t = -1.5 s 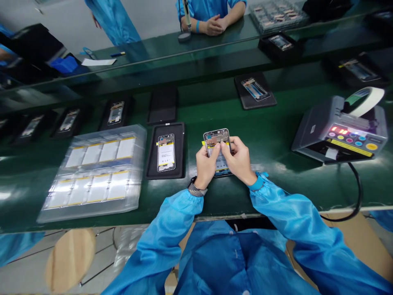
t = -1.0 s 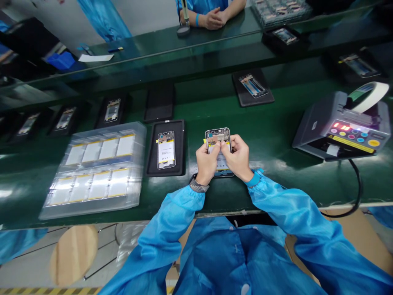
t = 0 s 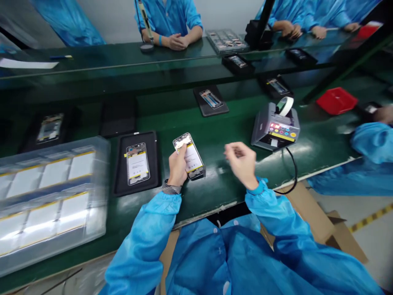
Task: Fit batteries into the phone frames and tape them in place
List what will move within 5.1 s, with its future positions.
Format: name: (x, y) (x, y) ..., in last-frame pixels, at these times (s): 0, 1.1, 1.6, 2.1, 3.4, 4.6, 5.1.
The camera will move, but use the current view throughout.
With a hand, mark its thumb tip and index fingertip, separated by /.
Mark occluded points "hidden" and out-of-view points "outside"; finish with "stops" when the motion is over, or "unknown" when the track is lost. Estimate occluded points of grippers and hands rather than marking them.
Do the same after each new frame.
phone frame with battery fitted: (189, 156) (199, 156) (200, 154) (199, 154) (190, 150) (80, 122) (69, 126)
phone frame with blue strips: (211, 99) (211, 99) (211, 99) (211, 99) (211, 99) (185, 105) (183, 105)
small piece of white tape: (274, 143) (274, 146) (206, 169) (206, 167) hidden hidden hidden
left hand: (187, 142)/(188, 147) (203, 156)/(199, 149) (204, 156)/(200, 149) (203, 155)/(200, 148) (190, 152)/(189, 143) (83, 108)/(78, 114) (18, 182)/(15, 182)
right hand: (228, 145)/(227, 149) (273, 146)/(275, 150) (206, 167)/(210, 170) (207, 167)/(211, 171) (186, 162)/(194, 160) (186, 115)/(196, 107) (189, 106)/(188, 105)

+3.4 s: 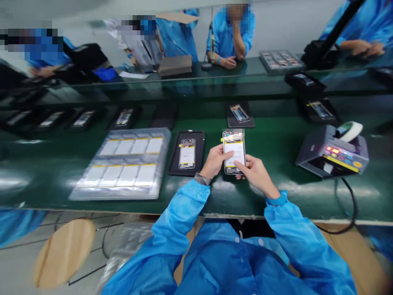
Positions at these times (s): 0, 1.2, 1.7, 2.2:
phone frame with battery fitted: (234, 152) (154, 115) (148, 117) (148, 117)
phone frame with blue strips: (239, 113) (230, 111) (228, 112) (239, 123)
left hand: (237, 153)/(234, 146) (160, 106)/(156, 110) (123, 146)/(122, 145) unknown
right hand: (232, 160)/(235, 161) (229, 122)/(240, 116) (234, 114)/(234, 114) (244, 129)/(245, 128)

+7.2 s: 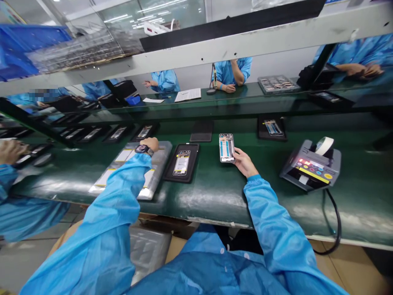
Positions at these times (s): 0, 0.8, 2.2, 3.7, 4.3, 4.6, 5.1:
phone frame with blue strips: (227, 147) (215, 153) (219, 160) (219, 161) (220, 162) (222, 160) (224, 161)
white battery with yellow edges: hidden (215, 154) (218, 163) (219, 164) (220, 165) (221, 162) (224, 162)
right hand: (232, 154)/(231, 149) (220, 159)/(221, 153) (220, 155)/(223, 158) (220, 154)/(223, 157) (221, 154)/(224, 157) (225, 151)/(229, 155) (256, 163)/(259, 169)

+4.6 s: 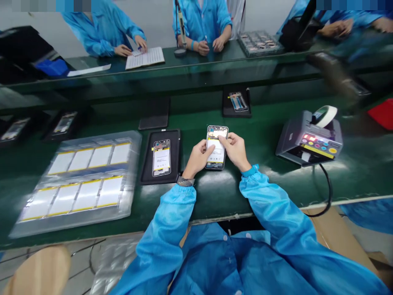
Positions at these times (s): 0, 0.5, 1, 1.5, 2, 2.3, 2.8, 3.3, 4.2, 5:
white battery with yellow edges: (216, 151) (218, 150) (218, 150) (220, 150) (220, 149) (219, 148) (219, 148) (219, 148) (221, 148) (212, 143)
small piece of white tape: (305, 157) (305, 157) (307, 158) (308, 160) (227, 162) (225, 160) (224, 160) (225, 160) hidden hidden
left hand: (219, 146)/(215, 146) (220, 148)/(216, 143) (220, 148)/(216, 144) (222, 149)/(219, 144) (222, 148)/(218, 143) (222, 148)/(218, 143) (221, 147)/(218, 143) (222, 147)/(218, 143) (222, 149)/(220, 142) (219, 148)/(212, 138)
right hand: (220, 136)/(223, 140) (260, 147)/(261, 152) (308, 155)/(309, 165) (307, 160)/(309, 165) (227, 161)/(231, 164) (225, 159)/(229, 163) (225, 159)/(229, 163) (226, 159)/(229, 163) (224, 162)/(231, 158) (216, 145)/(221, 152)

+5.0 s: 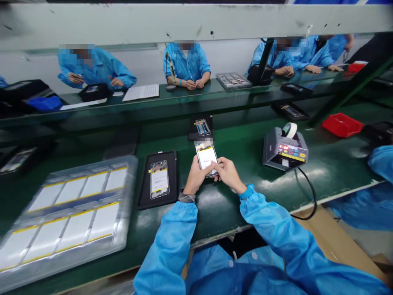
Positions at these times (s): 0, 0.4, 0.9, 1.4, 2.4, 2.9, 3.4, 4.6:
phone frame with blue strips: (207, 158) (180, 148) (115, 135) (110, 142) (93, 149) stops
phone frame with blue strips: (202, 127) (202, 127) (202, 127) (202, 127) (195, 127) (191, 127) (207, 152) (209, 158)
white battery with yellow edges: (208, 159) (180, 150) (114, 137) (109, 143) (92, 151) stops
white battery with yellow edges: hidden hidden hidden hidden hidden hidden (138, 163) (208, 161)
left hand: (214, 162)/(206, 155) (189, 153)/(179, 145) (126, 137)/(114, 137) (116, 141)/(101, 142) (81, 206)/(82, 203) unknown
right hand: (211, 160)/(216, 166) (209, 153)/(210, 162) (216, 154)/(217, 160) (207, 146)/(208, 151) unknown

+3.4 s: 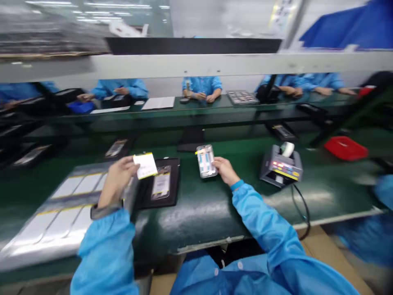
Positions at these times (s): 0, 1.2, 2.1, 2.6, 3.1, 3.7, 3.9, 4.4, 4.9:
phone frame with blue strips: (206, 161) (207, 167) (208, 174) (209, 176) stops
white battery with yellow edges: (146, 166) (206, 170) (208, 177) stops
left hand: (145, 164)/(140, 159) (202, 169)/(201, 161) (208, 168)/(207, 171) (210, 168)/(209, 171) stops
right hand: (211, 163)/(212, 161) (210, 171)/(212, 168) (210, 169)/(213, 170) (212, 169)/(213, 170) (211, 170)/(213, 171) (212, 170)/(215, 173) (212, 169)/(213, 170) (211, 170)/(214, 173) (213, 168)/(216, 171)

